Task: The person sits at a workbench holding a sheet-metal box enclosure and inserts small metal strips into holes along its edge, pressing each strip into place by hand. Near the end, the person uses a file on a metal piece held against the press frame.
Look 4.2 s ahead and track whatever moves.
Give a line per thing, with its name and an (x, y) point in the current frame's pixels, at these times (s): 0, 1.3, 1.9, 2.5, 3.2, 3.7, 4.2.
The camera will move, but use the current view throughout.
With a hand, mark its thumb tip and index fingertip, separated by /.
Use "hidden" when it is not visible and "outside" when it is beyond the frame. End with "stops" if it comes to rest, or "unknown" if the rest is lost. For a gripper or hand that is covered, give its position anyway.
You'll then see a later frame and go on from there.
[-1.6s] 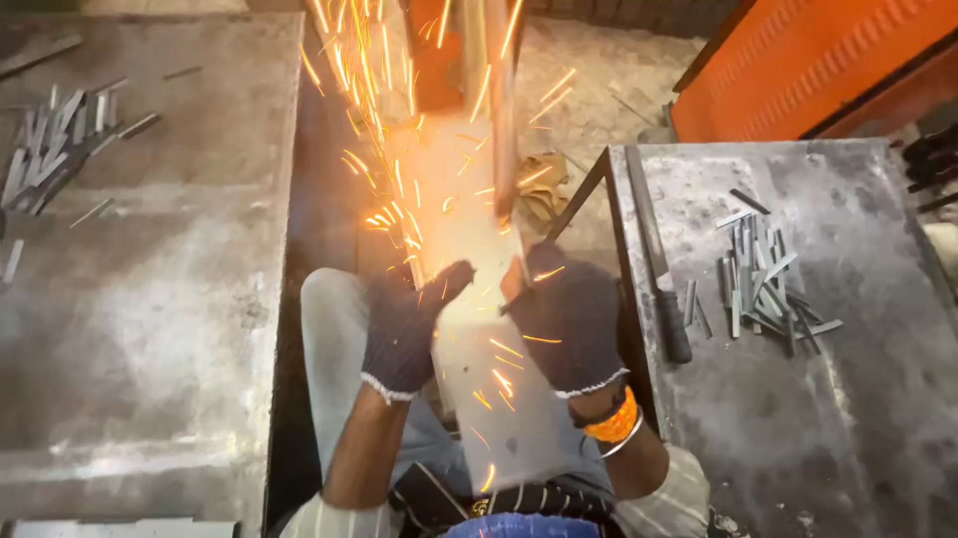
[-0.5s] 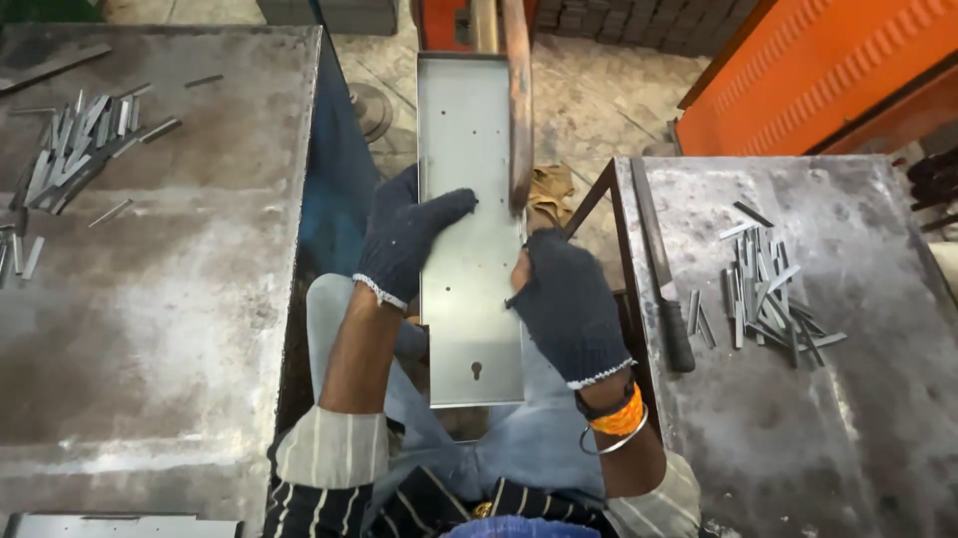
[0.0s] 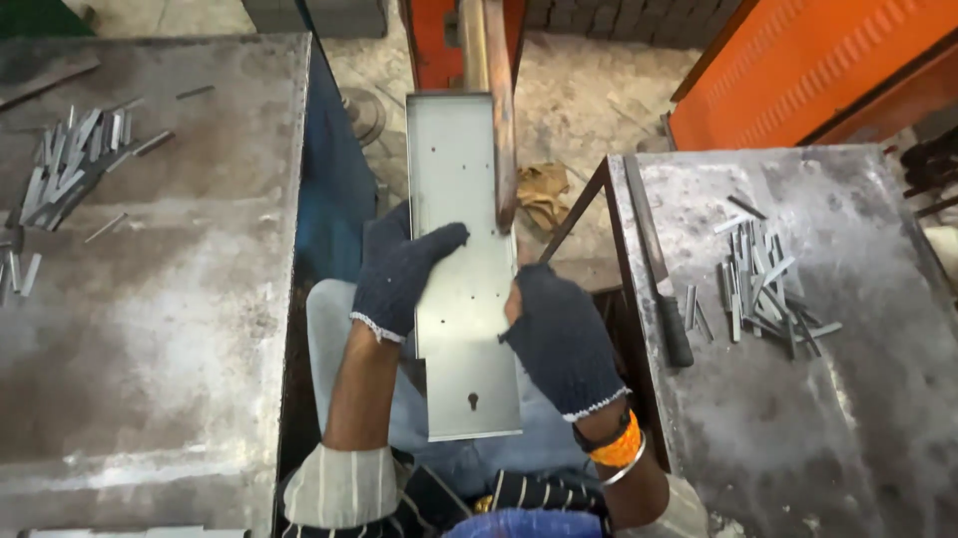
sheet-metal tray with holes: (463, 266) (425, 317) (310, 353) (187, 486) outside stops
small flat metal gauge plate: hidden hidden (428, 317) (332, 425) (245, 370) (272, 320) (269, 315)
left hand: (459, 230)/(458, 209) (406, 285)/(403, 278) (310, 296)/(346, 292) (180, 480)/(176, 481) (201, 397)/(161, 394) (272, 314)/(224, 292) (197, 325)/(156, 254)
right hand: (510, 297)/(521, 297) (472, 306)/(494, 322) (437, 338)/(433, 331) (344, 434)/(350, 433) (246, 374)/(249, 370) (270, 321)/(274, 317) (271, 314)/(275, 310)

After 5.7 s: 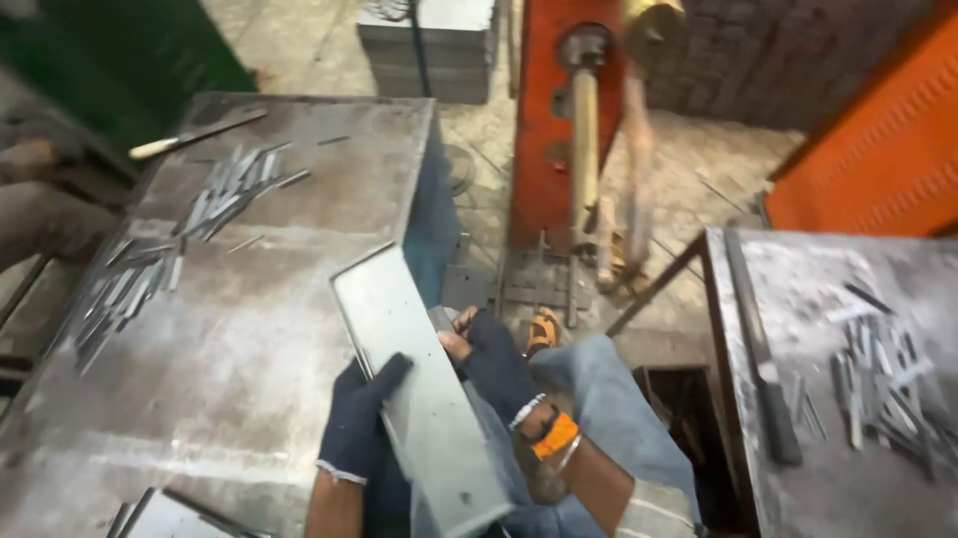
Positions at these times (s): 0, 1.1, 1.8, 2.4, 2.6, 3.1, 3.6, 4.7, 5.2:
sheet-metal tray with holes: (419, 389) (805, 410) (775, 396) (747, 402) (776, 409) (731, 379) (618, 351) (595, 327) (594, 284)
small flat metal gauge plate: (443, 321) (821, 368) (760, 370) hidden hidden hidden hidden hidden hidden
narrow metal strip: (796, 399) hidden hidden hidden (867, 393) (824, 364) (685, 320) (661, 301) (663, 287)
left hand: (400, 365)/(401, 350) (726, 370)/(723, 365) (697, 385)/(695, 372) (693, 388)/(690, 367) (702, 392)/(694, 364) (662, 372)/(649, 349) (579, 332)/(572, 310) (570, 296)/(569, 274) (572, 255)/(574, 238)
right hand: (445, 334)/(459, 335) (823, 374)/(843, 382) (763, 385)/(769, 379) (778, 402)/(822, 375) (773, 406)/(780, 372) (733, 384)/(740, 344) (630, 337)/(644, 330) (630, 329)/(644, 327) (629, 319)/(642, 317)

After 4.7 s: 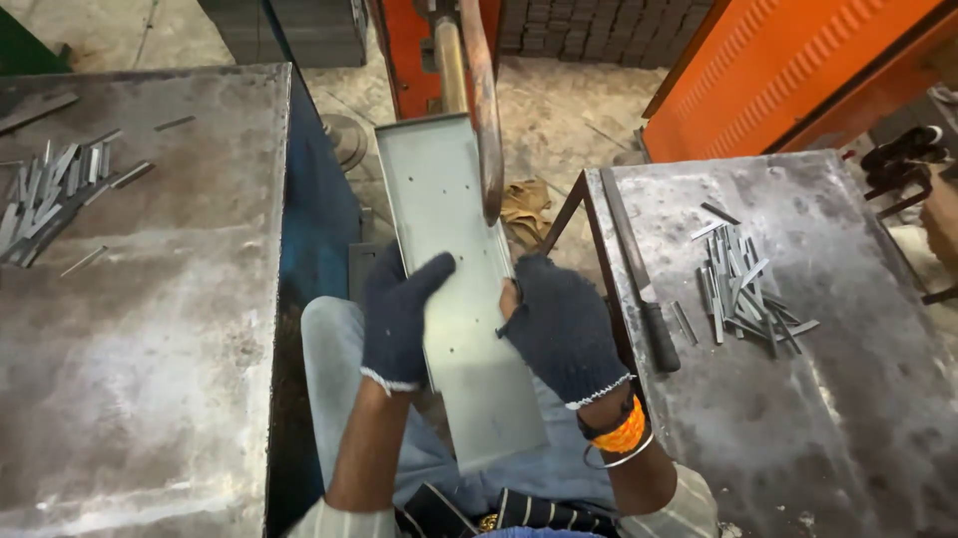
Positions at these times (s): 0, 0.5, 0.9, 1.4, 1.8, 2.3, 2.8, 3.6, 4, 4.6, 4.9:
sheet-metal tray with holes: (458, 291) (453, 251) (459, 262) (453, 282) (439, 299) (391, 313) (282, 458) outside stops
sheet-metal tray with holes: hidden hidden hidden hidden hidden hidden (138, 331) (138, 331) (138, 331) (212, 407) (233, 402)
small flat metal gauge plate: hidden hidden hidden hidden (512, 288) (390, 347) (289, 395) (237, 414) (270, 376) (288, 382) (284, 364)
left hand: (445, 262)/(444, 240) (439, 220)/(443, 202) (441, 228)/(442, 208) (438, 252)/(440, 229) (420, 268)/(423, 251) (377, 309)/(368, 290) (233, 467)/(226, 459) (160, 484)/(117, 496) (190, 362)/(137, 343) (265, 381)/(173, 365) (280, 388)/(199, 375)
right hand: (506, 286)/(520, 282) (503, 276)/(516, 272) (503, 297)/(512, 294) (499, 312)/(511, 314) (490, 328)/(490, 283) (436, 309)/(463, 322) (298, 404)/(302, 400) (235, 422)/(249, 414) (266, 379)/(272, 374) (279, 368)/(284, 376) (280, 358)/(282, 363)

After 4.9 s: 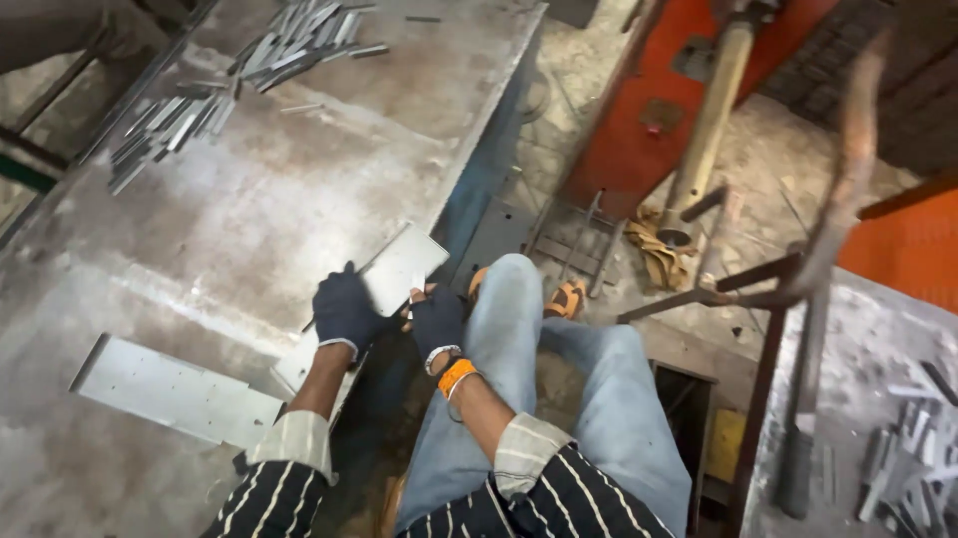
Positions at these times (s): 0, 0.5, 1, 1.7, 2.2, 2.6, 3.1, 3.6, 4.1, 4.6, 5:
sheet-metal tray with holes: (364, 306) (457, 313) (672, 446) (742, 450) (671, 416) (633, 382) (648, 408) (664, 389) (683, 390) (698, 392) (697, 395)
small flat metal gauge plate: (415, 296) (510, 273) (833, 476) (866, 469) (705, 422) hidden hidden hidden hidden hidden hidden
narrow metal strip: (830, 480) (830, 480) (830, 480) hidden hidden (639, 375) (697, 387) (715, 353) (733, 341) (744, 348) (747, 359)
left hand: (404, 316)/(349, 267) (456, 278)/(453, 261) (678, 394)/(674, 389) (736, 396)/(734, 394) (651, 397)/(652, 393) (619, 380)/(617, 371) (630, 383)/(622, 355) (659, 374)/(651, 345) (680, 355)/(673, 327) (697, 350)/(691, 333) (695, 358)/(690, 337)
right hand: (414, 289)/(412, 293) (506, 280)/(494, 282) (810, 475)/(809, 493) (869, 471)/(884, 492) (693, 424)/(706, 419) (657, 400)/(665, 394) (698, 404)/(734, 369) (714, 391)/(721, 397) (731, 374)/(758, 338) (743, 373)/(754, 388) (743, 376)/(761, 396)

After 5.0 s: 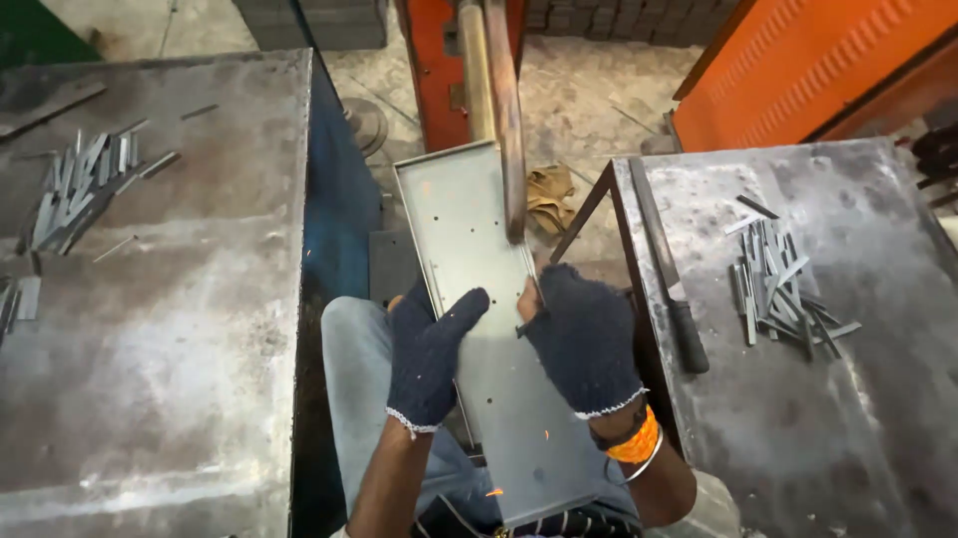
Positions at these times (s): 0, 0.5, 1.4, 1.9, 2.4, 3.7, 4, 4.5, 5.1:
sheet-metal tray with holes: (491, 329) (453, 262) (464, 293) (413, 319) (265, 484) outside stops
sheet-metal tray with holes: hidden hidden (147, 344) (147, 344) (147, 344) (204, 335) (222, 343) (257, 387) (330, 359)
small flat metal gauge plate: hidden hidden hidden (492, 297) hidden (284, 359) (292, 350) (299, 355) (449, 328)
narrow metal strip: (531, 275) (503, 255) hidden hidden hidden hidden hidden hidden hidden
left hand: (479, 299)/(477, 283) (443, 222)/(447, 204) (447, 250)/(452, 227) (402, 297)/(397, 269) (246, 474)/(229, 482) (295, 339)/(281, 318) (276, 361)/(221, 302) (301, 375)/(219, 371) (320, 347)/(287, 307)
right hand: (519, 293)/(541, 301) (506, 281)/(519, 272) (517, 311)/(527, 308) (463, 335)/(467, 309) (288, 459)/(297, 445) (284, 367)/(290, 359) (296, 354)/(297, 351) (295, 357)/(296, 359) (335, 327)/(345, 324)

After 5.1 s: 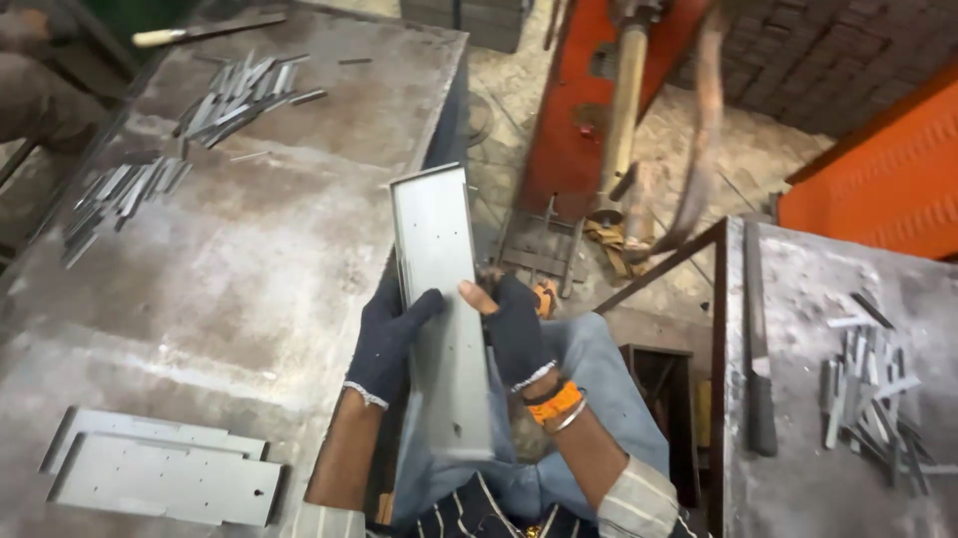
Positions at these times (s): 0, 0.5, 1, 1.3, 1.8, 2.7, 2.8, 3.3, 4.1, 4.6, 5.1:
sheet-metal tray with holes: (445, 311) (631, 376) (760, 403) (770, 403) (732, 388) (729, 390) (718, 395) (762, 392) (630, 328) (634, 330) (636, 336)
small flat metal gauge plate: (538, 325) (696, 348) (720, 365) (736, 376) (766, 398) hidden hidden hidden hidden hidden hidden
narrow metal strip: hidden hidden hidden (848, 368) (751, 362) (730, 373) (742, 374) (809, 376) (684, 284) (685, 287) (683, 293)
left hand: (437, 298)/(415, 252) (622, 333)/(623, 320) (747, 359)/(742, 347) (756, 364)/(748, 346) (714, 356)/(712, 352) (694, 373)/(691, 361) (705, 382)/(703, 370) (734, 386)/(725, 357) (615, 307)/(610, 288) (617, 306)/(613, 288) (614, 310)/(609, 298)
right hand: (462, 284)/(465, 285) (686, 350)/(675, 365) (841, 383)/(871, 394) (840, 384)/(857, 387) (760, 395)/(778, 403) (728, 405)/(743, 374) (754, 407)/(773, 375) (803, 400)/(817, 369) (670, 319)/(687, 285) (674, 313)/(689, 312) (664, 319)/(681, 327)

